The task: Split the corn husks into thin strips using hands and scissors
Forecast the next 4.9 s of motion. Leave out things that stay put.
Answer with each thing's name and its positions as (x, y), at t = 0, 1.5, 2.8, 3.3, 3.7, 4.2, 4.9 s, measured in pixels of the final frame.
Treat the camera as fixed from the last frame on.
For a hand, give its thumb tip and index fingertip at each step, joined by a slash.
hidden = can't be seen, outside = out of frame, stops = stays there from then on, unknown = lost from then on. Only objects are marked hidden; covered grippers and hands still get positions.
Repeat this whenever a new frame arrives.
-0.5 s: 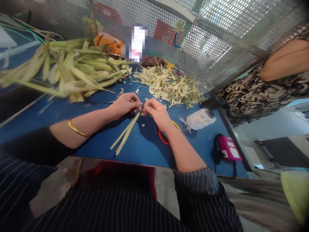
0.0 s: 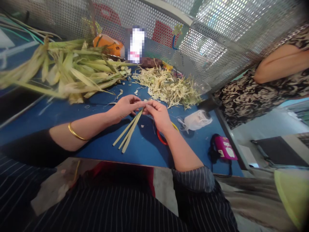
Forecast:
bundle of corn husk strips: (135, 122) (128, 99) (127, 97) (126, 97) (125, 109) (125, 111) (139, 116)
red and yellow handled scissors: (163, 134) (167, 122) (154, 131) (154, 128) (152, 125) (149, 127) (149, 127)
left hand: (148, 106)/(144, 106) (141, 101)/(139, 102) (136, 98)/(136, 100) (138, 97)/(136, 99) (143, 99)/(134, 101) (141, 95)/(141, 100) (140, 99)/(143, 103)
right hand: (145, 106)/(144, 107) (169, 130)/(171, 122) (169, 121)/(145, 128) (159, 122)/(144, 125) (153, 124)/(156, 122) (151, 99)/(149, 102) (141, 109)/(136, 106)

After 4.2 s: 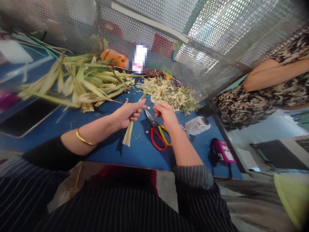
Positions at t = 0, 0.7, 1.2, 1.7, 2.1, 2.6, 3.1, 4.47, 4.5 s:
bundle of corn husk strips: (133, 119) (145, 123) (155, 101) (152, 103) (147, 107) (148, 109) (148, 112) (144, 110) (144, 110)
left hand: (147, 105)/(147, 108) (146, 107)/(149, 111) (153, 117)/(153, 121) (152, 113)/(154, 118) (145, 110)/(150, 113) (149, 112)/(149, 112) (148, 113)/(149, 115) (144, 106)/(147, 108) (144, 106)/(147, 108)
right hand: (154, 107)/(153, 110) (147, 116)/(142, 114) (152, 109)/(152, 110) (158, 105)/(157, 110) (155, 110)/(153, 111) (155, 107)/(155, 110) (156, 107)/(155, 111) (151, 118)/(148, 117) (150, 121)/(146, 120)

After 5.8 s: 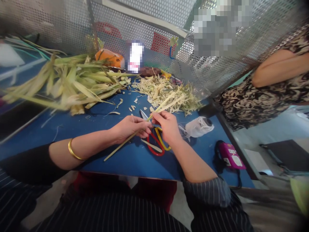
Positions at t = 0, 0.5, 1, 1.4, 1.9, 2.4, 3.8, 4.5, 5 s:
bundle of corn husk strips: (148, 120) (142, 115) (141, 114) (145, 122) (143, 120) (135, 121) (139, 119) (142, 130) (135, 120)
left hand: (151, 124)/(152, 128) (141, 114)/(146, 115) (144, 113)/(147, 115) (151, 121)/(151, 124) (149, 125)/(146, 131) (144, 118)/(145, 122) (141, 112)/(145, 113) (147, 126)/(149, 130) (137, 117)/(141, 115)
right hand: (152, 113)/(153, 118) (153, 116)/(153, 120) (164, 107)/(160, 117) (154, 115)/(149, 113) (142, 116)/(146, 120) unknown

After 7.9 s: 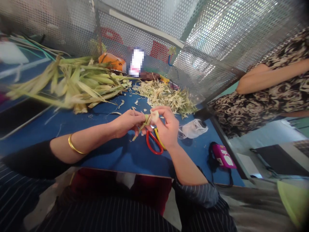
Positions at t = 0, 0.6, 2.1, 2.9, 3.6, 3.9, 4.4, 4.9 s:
left hand: (151, 117)/(152, 125) (146, 119)/(150, 122) (147, 120)/(145, 124) (151, 122)/(149, 128) (148, 118)/(149, 122) stops
right hand: (154, 117)/(152, 118) (154, 116)/(151, 119) (150, 119)/(147, 115) (161, 113)/(156, 113) (154, 120)/(156, 127) (153, 121)/(155, 127) (155, 119)/(155, 125) (155, 119)/(156, 126)

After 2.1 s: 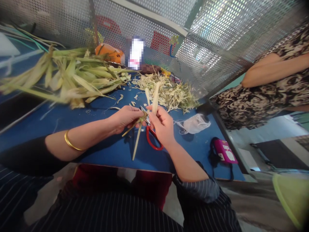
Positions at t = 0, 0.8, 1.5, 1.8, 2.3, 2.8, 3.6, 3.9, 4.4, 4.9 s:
bundle of corn husk strips: (144, 119) (147, 117) (146, 116) (146, 116) (146, 117) (146, 117) (146, 120) (145, 115) (148, 127) (153, 136)
left hand: (147, 115)/(145, 120) (151, 117)/(149, 124) (148, 113)/(149, 117) (149, 114)/(149, 119) (149, 113)/(149, 118) (149, 113)/(149, 118) (151, 119)/(149, 125) (151, 115)/(148, 122) (151, 128)/(151, 134) (154, 139)/(150, 146)
right hand: (150, 113)/(147, 110) (161, 107)/(156, 108) (154, 115)/(156, 122) (153, 116)/(155, 122) (155, 114)/(155, 120) (155, 114)/(156, 121) (152, 117)/(154, 122) (155, 114)/(156, 112) (150, 116)/(151, 120) (163, 106)/(162, 110)

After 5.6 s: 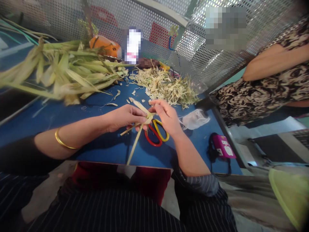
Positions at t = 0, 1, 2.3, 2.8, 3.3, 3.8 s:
bundle of corn husk strips: (146, 119) (148, 123) (141, 110) (140, 106) (141, 104) (142, 108)
left hand: (149, 122)/(148, 127) (151, 125)/(147, 132) (150, 112)/(147, 115) (146, 106)/(147, 108) (143, 106)/(144, 106) (148, 106)/(143, 110)
right hand: (155, 105)/(150, 105) (151, 111)/(148, 116) (157, 108)/(156, 111) (139, 117)/(142, 124) (150, 111)/(151, 108) (148, 114)/(148, 119)

